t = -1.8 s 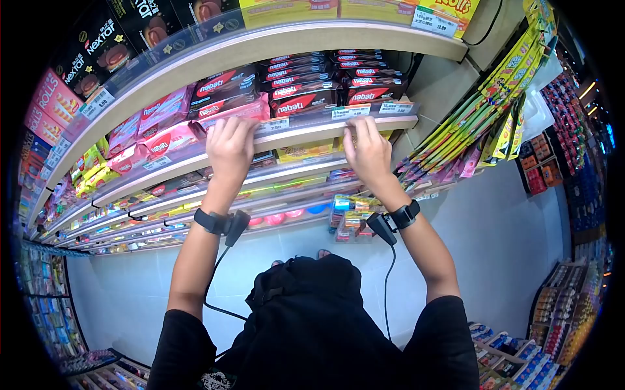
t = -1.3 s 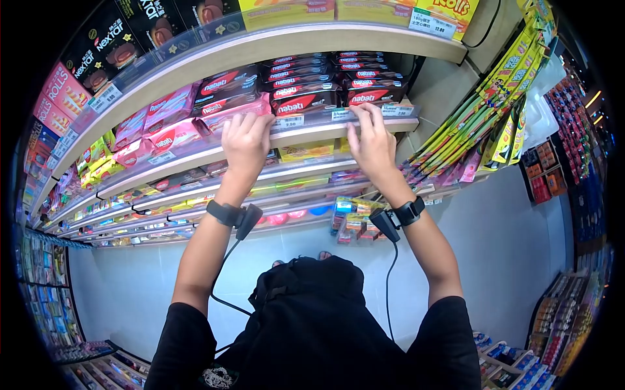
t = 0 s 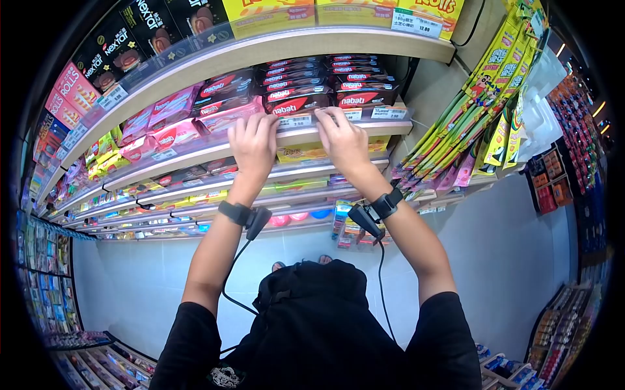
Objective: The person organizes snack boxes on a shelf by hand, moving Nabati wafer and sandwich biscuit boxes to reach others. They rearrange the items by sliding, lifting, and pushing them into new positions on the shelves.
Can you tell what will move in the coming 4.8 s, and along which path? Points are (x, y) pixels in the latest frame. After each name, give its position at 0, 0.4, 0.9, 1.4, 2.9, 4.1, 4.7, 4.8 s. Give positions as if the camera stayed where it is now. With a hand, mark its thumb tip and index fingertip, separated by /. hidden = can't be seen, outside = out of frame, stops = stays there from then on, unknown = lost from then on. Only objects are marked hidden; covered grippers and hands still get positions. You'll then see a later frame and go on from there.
left hand: (276, 122)/(275, 118) (274, 128)/(274, 120) (279, 127)/(281, 120) (283, 129)/(286, 117) (289, 145)/(280, 118) (230, 245)/(224, 232) (225, 242)/(220, 230) (233, 238)/(227, 227)
right hand: (321, 127)/(319, 112) (305, 138)/(296, 116) (305, 122)/(304, 116) (307, 132)/(302, 117) (347, 128)/(346, 107) (264, 217)/(263, 208) (234, 240)/(231, 236) (242, 238)/(239, 234)

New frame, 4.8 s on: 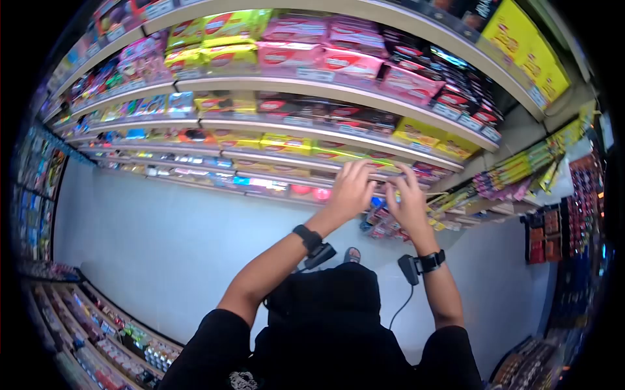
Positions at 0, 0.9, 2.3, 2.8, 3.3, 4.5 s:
left hand: (373, 184)/(372, 171) (466, 148)/(470, 131) (466, 142)/(470, 129) (467, 143)/(471, 130) (467, 145)/(470, 132) (452, 149)/(453, 134)
right hand: (390, 186)/(391, 180) (483, 139)/(486, 128) (480, 125)/(483, 123) (481, 126)/(483, 123) (483, 128)/(484, 125) (481, 131)/(483, 124)

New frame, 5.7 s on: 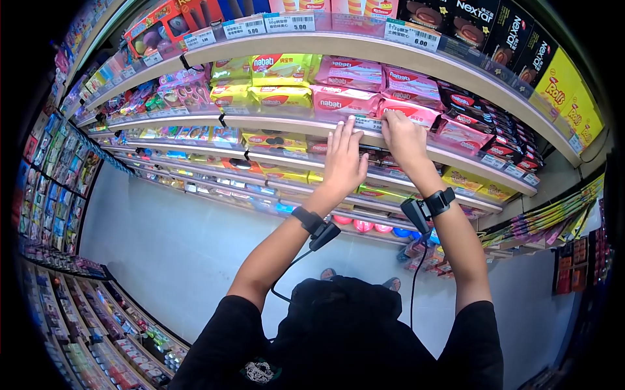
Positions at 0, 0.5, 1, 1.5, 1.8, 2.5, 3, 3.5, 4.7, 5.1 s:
white and teal price tag: (367, 123) (369, 124) (369, 124) (377, 125) (378, 124) (383, 127) (384, 127) (394, 128) stops
left hand: (364, 155)/(360, 133) (362, 159)/(360, 134) (358, 154)/(357, 132) (365, 148)/(367, 127) (375, 149)/(377, 131) (388, 160)/(386, 138) (391, 167)/(391, 140) (399, 170)/(399, 143) (403, 166)/(406, 140) (400, 141)/(400, 131)
right hand: (384, 122)/(386, 120) (386, 121)/(388, 117) (387, 119)/(391, 120) (394, 123)/(393, 119) (398, 127)/(394, 118) (406, 131)/(406, 123) (406, 132)/(407, 121) (414, 129)/(415, 124) (419, 138)/(421, 133) (435, 154)/(436, 155)

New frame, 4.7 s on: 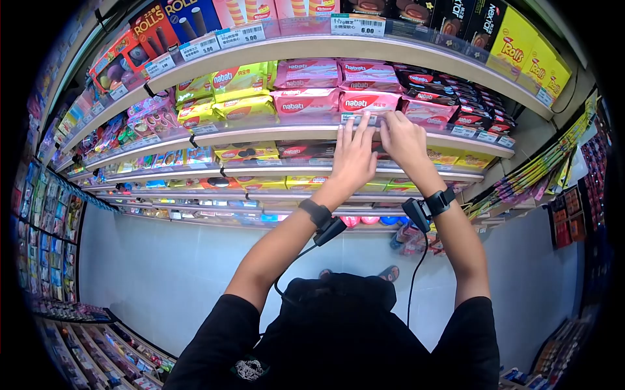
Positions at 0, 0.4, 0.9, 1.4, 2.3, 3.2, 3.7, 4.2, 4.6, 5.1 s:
left hand: (373, 153)/(371, 127) (365, 130)/(364, 119) (438, 134)/(435, 125) (466, 143)/(464, 124) (458, 142)/(461, 126) (484, 143)/(487, 133) stops
right hand: (384, 122)/(385, 118) (402, 135)/(404, 136) (455, 136)/(452, 136) (485, 149)/(493, 140) (490, 148)/(496, 132) (496, 162)/(498, 153) (500, 155)/(510, 140) (499, 151)/(512, 137) (499, 151)/(512, 137) (504, 149)/(513, 134)

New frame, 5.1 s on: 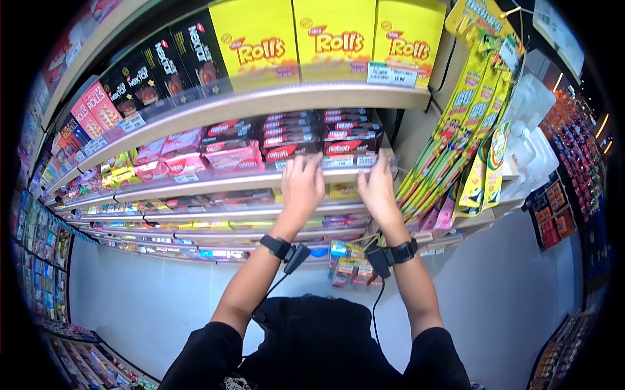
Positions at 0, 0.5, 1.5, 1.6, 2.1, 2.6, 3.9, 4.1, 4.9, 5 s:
right hand: (362, 171)/(381, 147) (375, 164)/(377, 158) (374, 153)/(377, 153) (374, 153)/(376, 154) (376, 153)/(377, 155) (377, 155)/(378, 157) (355, 166)/(365, 166) (271, 174)/(282, 168) (134, 177)/(135, 169) (139, 171)/(136, 156)

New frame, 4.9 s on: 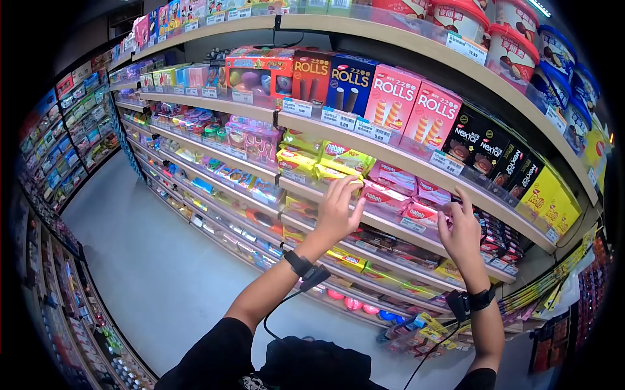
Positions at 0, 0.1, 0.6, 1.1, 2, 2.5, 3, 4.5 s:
right hand: (443, 215)/(448, 210) (444, 212)/(450, 198) (446, 265)/(455, 247) (425, 337)/(427, 333) (365, 334)/(366, 346) (337, 319)/(337, 330) (341, 316)/(340, 326) (338, 266)/(339, 264)

